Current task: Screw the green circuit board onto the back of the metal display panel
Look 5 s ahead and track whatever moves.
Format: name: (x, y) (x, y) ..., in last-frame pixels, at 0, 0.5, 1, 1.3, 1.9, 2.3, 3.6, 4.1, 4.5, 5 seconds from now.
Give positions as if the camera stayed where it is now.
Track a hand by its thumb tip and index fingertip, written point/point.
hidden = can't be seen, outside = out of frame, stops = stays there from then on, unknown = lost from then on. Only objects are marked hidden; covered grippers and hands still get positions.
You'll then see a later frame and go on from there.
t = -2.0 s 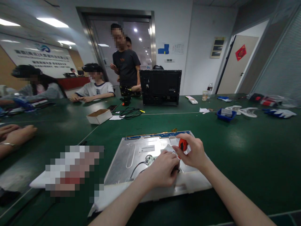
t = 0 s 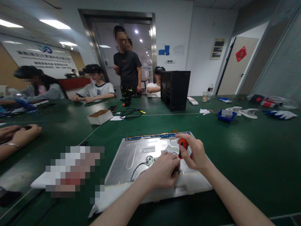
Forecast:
right hand: (181, 147)/(175, 139) (180, 146)/(176, 140) (175, 145)/(173, 135) (175, 146)/(176, 135) (179, 145)/(175, 139) stops

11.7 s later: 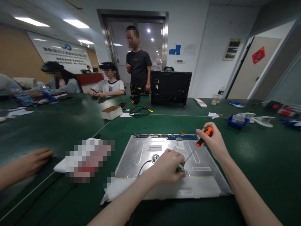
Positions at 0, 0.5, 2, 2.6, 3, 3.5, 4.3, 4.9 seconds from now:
orange and black screwdriver: (201, 141) (200, 151) (193, 155) (192, 154) stops
left hand: (185, 177)/(183, 170) (186, 182)/(184, 176) (181, 177)/(182, 176) (181, 176)/(183, 176) (181, 176)/(182, 177) (182, 176)/(186, 174) stops
right hand: (195, 130)/(203, 129) (196, 140)/(200, 138) (192, 148)/(193, 142) (191, 149)/(191, 143) (190, 149)/(186, 141) (186, 150)/(187, 144) (188, 151)/(190, 143) (188, 151)/(190, 142)

